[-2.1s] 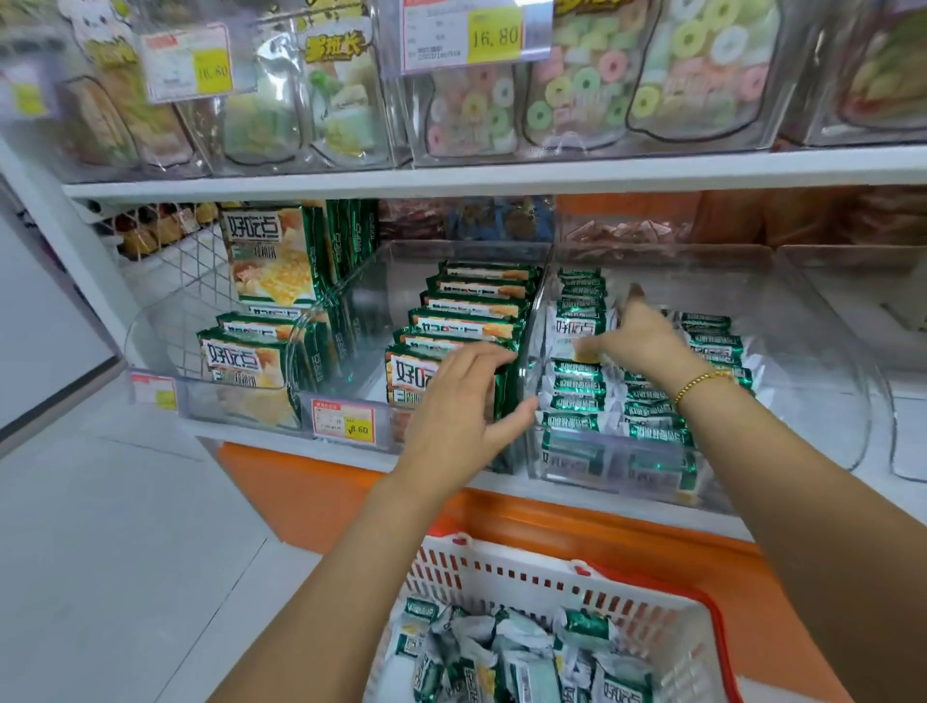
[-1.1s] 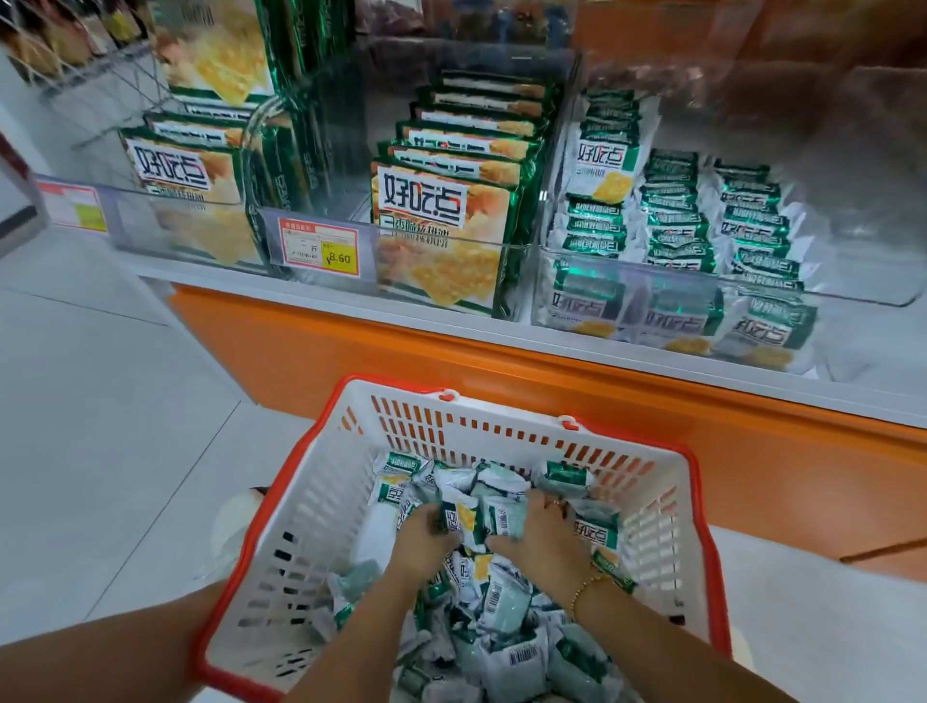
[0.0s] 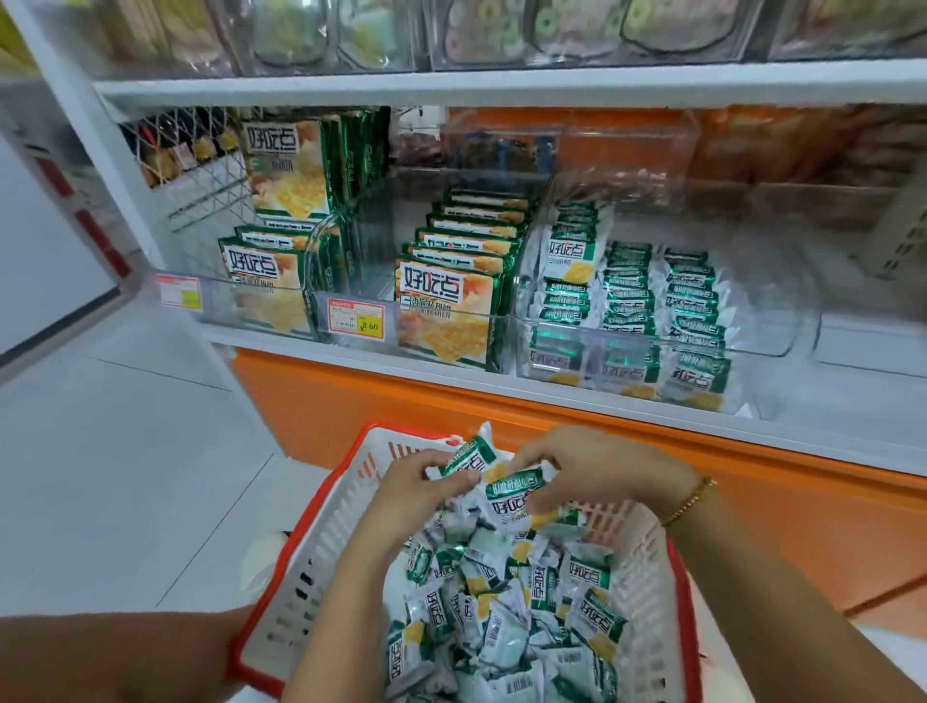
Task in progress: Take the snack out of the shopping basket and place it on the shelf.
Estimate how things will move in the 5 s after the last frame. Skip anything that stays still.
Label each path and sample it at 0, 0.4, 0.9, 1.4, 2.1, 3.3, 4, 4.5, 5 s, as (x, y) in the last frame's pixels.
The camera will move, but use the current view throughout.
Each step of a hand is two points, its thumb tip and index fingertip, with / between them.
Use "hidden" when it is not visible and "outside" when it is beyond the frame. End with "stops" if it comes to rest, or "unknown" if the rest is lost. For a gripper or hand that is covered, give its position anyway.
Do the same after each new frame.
small green and white snack packet: (469, 457) (490, 382) (551, 220) (564, 256) (563, 267) (563, 267) (563, 267) (563, 267) hidden
small green and white snack packet: (517, 496) (518, 419) (567, 252) (559, 289) (565, 278) stops
small green and white snack packet: hidden hidden hidden hidden (472, 617) (442, 610) (434, 500) (445, 408) (548, 284)
small green and white snack packet: hidden hidden hidden hidden (499, 518) (479, 514) (472, 473) (473, 421) (554, 318)
left hand: (480, 470)/(465, 465) (474, 360)/(494, 382) (565, 211)/(530, 211) (526, 288)/(507, 274) (442, 492)/(437, 520) (448, 610)/(439, 575) (451, 464)/(464, 472) (496, 417)/(476, 402) (579, 320)/(531, 265)
right hand: (520, 503)/(500, 482) (519, 416)/(506, 377) (572, 240)/(563, 227) (559, 284)/(564, 243) (486, 468)/(512, 472) (483, 524)/(480, 503) (479, 492)/(460, 444) (482, 384)/(503, 409) (561, 351)/(540, 284)

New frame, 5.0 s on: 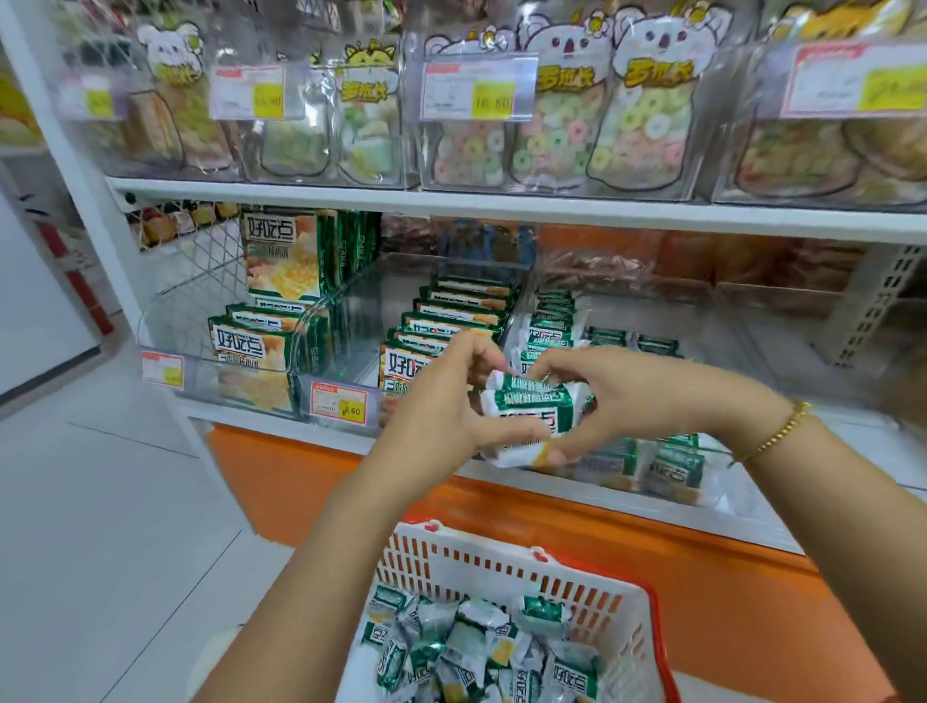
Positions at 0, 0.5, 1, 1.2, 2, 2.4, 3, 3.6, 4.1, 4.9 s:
small green and white snack packet: (524, 388) (539, 382) (535, 385) (539, 377) (540, 377) (540, 377) (540, 377) (540, 377) (540, 377) hidden
small green and white snack packet: (530, 420) (543, 400) (537, 400) (547, 393) (537, 395) (537, 395) (537, 395) (537, 395) (537, 395) hidden
small green and white snack packet: hidden hidden hidden hidden outside outside (439, 675) (450, 591) (500, 454) (568, 374)
small green and white snack packet: hidden hidden hidden hidden (566, 681) (548, 667) (526, 649) (487, 622) (517, 476) (630, 327)
left hand: (554, 426)/(508, 371) (526, 405)/(490, 359) (507, 401)/(492, 364) (496, 405)/(490, 368) (451, 600)/(441, 624) outside (442, 678)/(418, 654) (456, 612)/(451, 585) (472, 407)/(483, 385) (563, 363)/(564, 341)
right hand: (537, 456)/(518, 384) (550, 407)/(553, 359) (539, 396)/(530, 359) (554, 386)/(572, 370) (512, 561)/(517, 563) (536, 625)/(541, 583) (532, 658)/(541, 629) (484, 619)/(482, 590) (494, 481)/(491, 411) (626, 349)/(622, 342)

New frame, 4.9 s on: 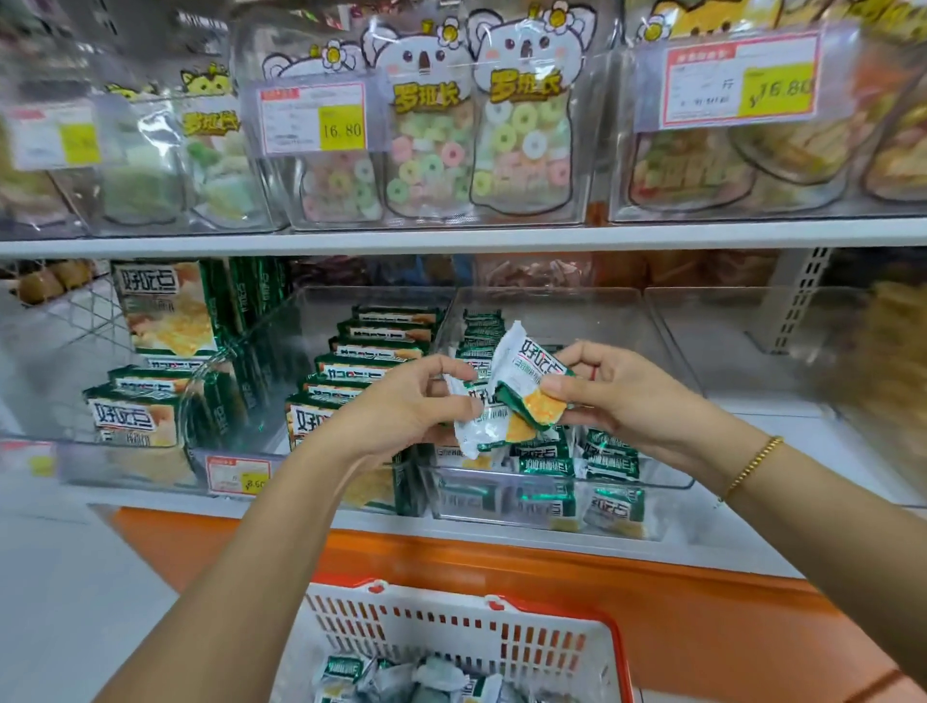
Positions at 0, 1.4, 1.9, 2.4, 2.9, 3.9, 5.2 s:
small green and white snack packet: (485, 420) (486, 448) (472, 448) stops
small green and white snack packet: (530, 377) (505, 391) (517, 369) (509, 395) (553, 327) (538, 326) (538, 326)
small green and white snack packet: hidden hidden hidden hidden hidden outside (435, 614)
left hand: (481, 407)/(482, 379) (455, 507)/(475, 447) (507, 494)/(490, 434) (514, 484)/(479, 412) (516, 438)/(493, 396) (422, 571)/(438, 566) (376, 648)/(376, 593)
right hand: (542, 388)/(540, 378) (507, 389)/(507, 391) (518, 361)/(509, 370) (501, 389)/(491, 402) (546, 335)/(564, 335) (474, 530)/(511, 557) (444, 575)/(418, 585)

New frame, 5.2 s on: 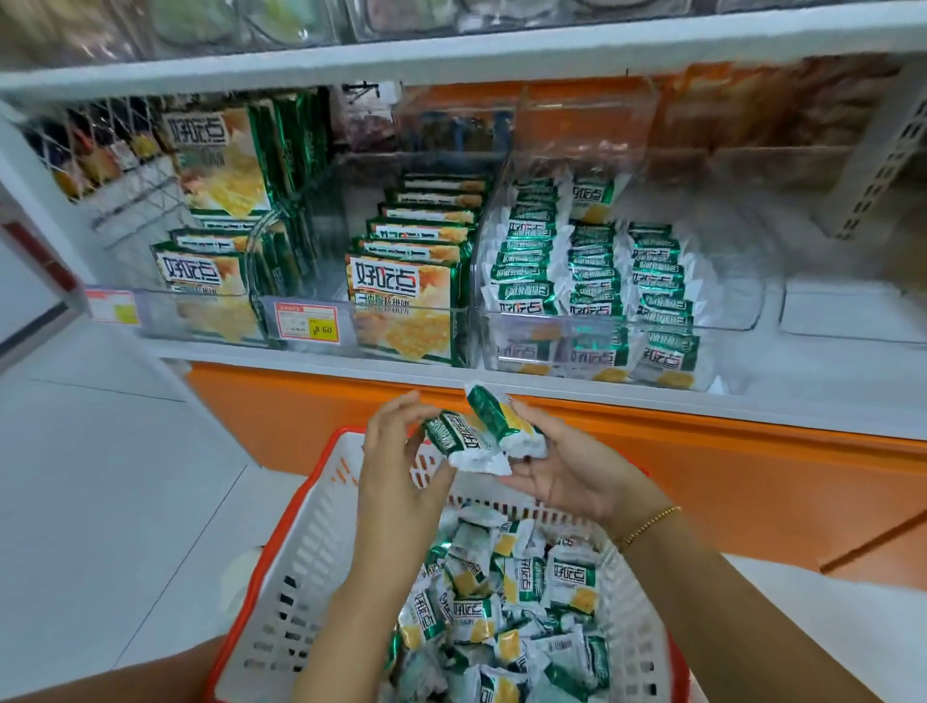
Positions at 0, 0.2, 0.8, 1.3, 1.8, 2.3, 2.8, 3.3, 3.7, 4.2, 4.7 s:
small green and white snack packet: (463, 441) (452, 398) (436, 371) (541, 214) (600, 193) (588, 209) (595, 211) stops
small green and white snack packet: (505, 420) (490, 394) (478, 366) (578, 217) (605, 202) (589, 223) (592, 231) stops
small green and white snack packet: hidden hidden hidden hidden hidden hidden (470, 617) (470, 617) (470, 615) (471, 592) (452, 536)
small green and white snack packet: (572, 583) (572, 583) (572, 583) (572, 583) (572, 583) (572, 583) (572, 583) (572, 583) (561, 584) (557, 582) (513, 563)
left hand: (442, 463)/(446, 413) (438, 426)/(420, 387) (408, 367)/(447, 354) (567, 248)/(525, 217) (589, 264)/(568, 221) (579, 259)/(557, 261) (578, 283)/(565, 237) (463, 540)/(460, 558) (461, 626)/(467, 590) (474, 603)/(451, 565) (453, 542)/(444, 540)
right hand: (505, 405)/(477, 418) (498, 378)/(470, 385) (474, 369)/(483, 337) (579, 234)/(559, 224) (595, 215)/(620, 195) (611, 216)/(628, 181) (604, 211)/(614, 221) (518, 479)/(540, 491) (583, 583)/(568, 562) (567, 608)/(555, 559) (514, 579)/(513, 558)

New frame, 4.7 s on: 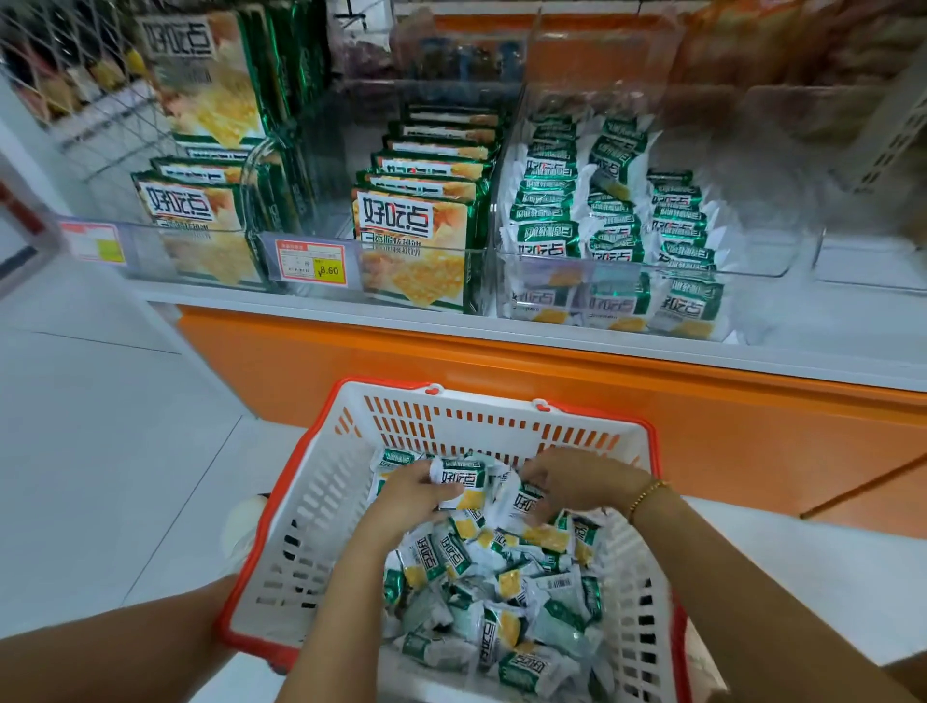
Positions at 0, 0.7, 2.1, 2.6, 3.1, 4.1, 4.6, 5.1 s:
small green and white snack packet: (461, 481) (496, 203) (616, 151) hidden hidden hidden (620, 167) (620, 167)
small green and white snack packet: (521, 506) (545, 236) (614, 177) (605, 185) (620, 176) (603, 183) (614, 187) (614, 187)
left hand: (460, 487)/(450, 485) (545, 209)/(525, 207) (601, 195)/(564, 201) (601, 195)/(565, 198) (603, 194)/(566, 199) (601, 198)/(567, 205) (599, 226)/(583, 184) (475, 496)/(470, 487)
right hand: (522, 521)/(521, 502) (534, 254)/(510, 205) (612, 175)/(587, 139) (604, 204)/(582, 146) (598, 190)/(620, 118) (581, 173)/(606, 144) (634, 124)/(643, 154) (563, 512)/(575, 476)

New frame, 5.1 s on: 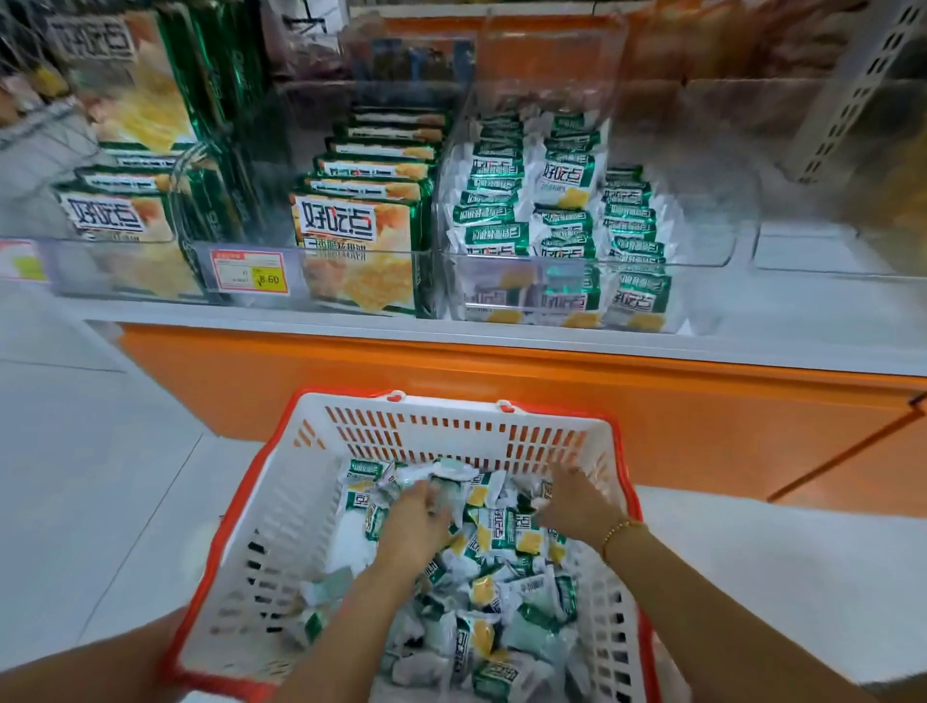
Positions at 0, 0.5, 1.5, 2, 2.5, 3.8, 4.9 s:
small green and white snack packet: hidden (447, 487) (379, 465) (393, 375) (461, 226) (573, 175) (583, 169)
small green and white snack packet: hidden (536, 508) (469, 463) (433, 384) (501, 239) (576, 196) (580, 195)
left hand: (443, 502)/(438, 493) (471, 506)/(428, 484) (388, 467)/(364, 464) (424, 363)/(431, 358) (482, 253)/(494, 223) (556, 200)/(536, 145) (586, 197)/(577, 144)
right hand: (532, 512)/(544, 474) (533, 511)/(541, 498) (462, 490)/(458, 419) (410, 417)/(402, 337) (518, 247)/(486, 196) (563, 224)/(606, 178) (612, 109)/(603, 135)

